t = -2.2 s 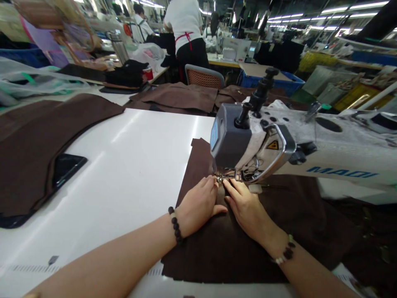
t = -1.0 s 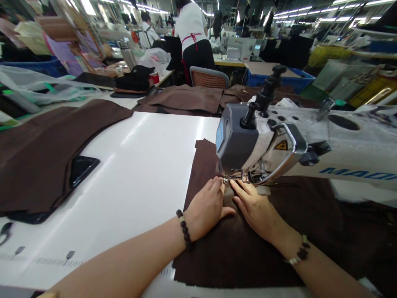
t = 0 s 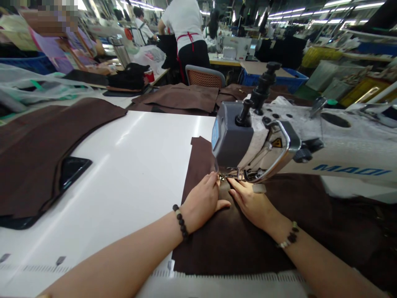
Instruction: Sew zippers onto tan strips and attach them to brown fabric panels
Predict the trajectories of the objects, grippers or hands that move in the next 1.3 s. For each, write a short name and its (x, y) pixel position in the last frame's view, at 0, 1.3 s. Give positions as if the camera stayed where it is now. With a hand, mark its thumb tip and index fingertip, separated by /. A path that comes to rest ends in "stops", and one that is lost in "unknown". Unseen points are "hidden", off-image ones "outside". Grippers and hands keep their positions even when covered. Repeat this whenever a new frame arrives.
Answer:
brown fabric panel with sewn zipper: (265, 222) (265, 245)
left hand: (230, 207)/(221, 183) (223, 237)/(218, 203)
right hand: (231, 190)/(225, 180) (234, 230)/(229, 207)

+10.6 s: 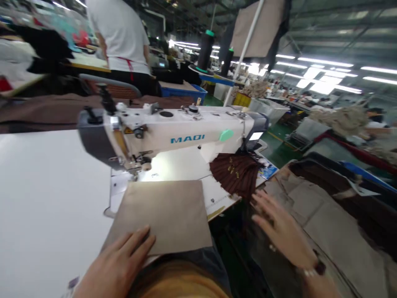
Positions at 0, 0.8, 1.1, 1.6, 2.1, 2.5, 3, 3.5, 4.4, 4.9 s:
tan fabric piece: hidden (162, 211) (161, 214) (171, 213) (169, 214) (164, 215) (164, 210) (161, 213) stops
right hand: (255, 217)/(252, 198) (180, 225)/(186, 234) (179, 226)/(187, 234) (162, 232)/(140, 221) (147, 220)/(135, 207) (141, 214)/(132, 198) (144, 209)/(132, 197) (143, 216)/(129, 209) (225, 191)/(219, 188) (235, 182)/(230, 183)

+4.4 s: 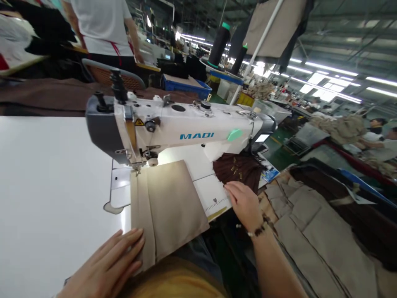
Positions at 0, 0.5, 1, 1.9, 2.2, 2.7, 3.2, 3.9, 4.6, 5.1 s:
tan fabric piece: (165, 210) (166, 209) (166, 208) (166, 211) (169, 220) (169, 220) (172, 220) (173, 212) (172, 208) (169, 207)
dark brown zipper: hidden hidden (213, 173) (144, 221) (145, 232) (143, 238) (147, 239) (150, 229) (150, 222) (145, 222)
right hand: (230, 191)/(224, 188) (240, 183)/(234, 184) (217, 177)/(212, 175) (140, 197)/(135, 185) (145, 210)/(139, 194) (145, 208)/(137, 198) (145, 210)/(138, 198) (151, 202)/(141, 190) (149, 196)/(139, 186) (148, 196)/(140, 185)

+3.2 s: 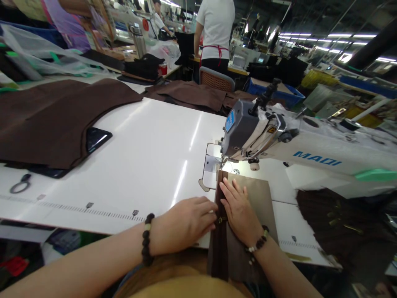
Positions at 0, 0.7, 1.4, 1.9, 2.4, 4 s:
tan fabric piece: (246, 223) (248, 217) (247, 212) (250, 211) (249, 212) (248, 200)
dark brown zipper: (220, 223) (225, 218) (225, 211) (227, 210) (226, 210) (223, 207)
left hand: (218, 225)/(216, 222) (223, 190)/(224, 179) (221, 190)/(223, 177) (228, 255)/(230, 252) (228, 259)/(225, 262) (222, 254)/(222, 247)
right hand: (224, 199)/(219, 184) (228, 194)/(222, 180) (228, 189)/(222, 175) (228, 189)/(223, 175) (228, 189)/(222, 176) (226, 191)/(221, 178)

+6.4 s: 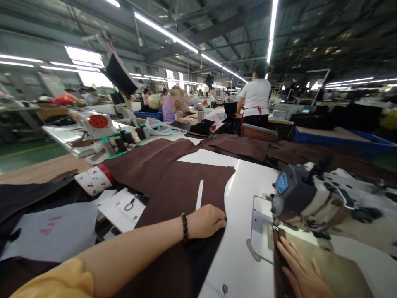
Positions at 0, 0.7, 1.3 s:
dark brown zipper: hidden (288, 297) outside
brown fabric panel with slot: (177, 217) (215, 233) (235, 219)
left hand: (225, 223)/(223, 228) outside (264, 284)/(284, 280)

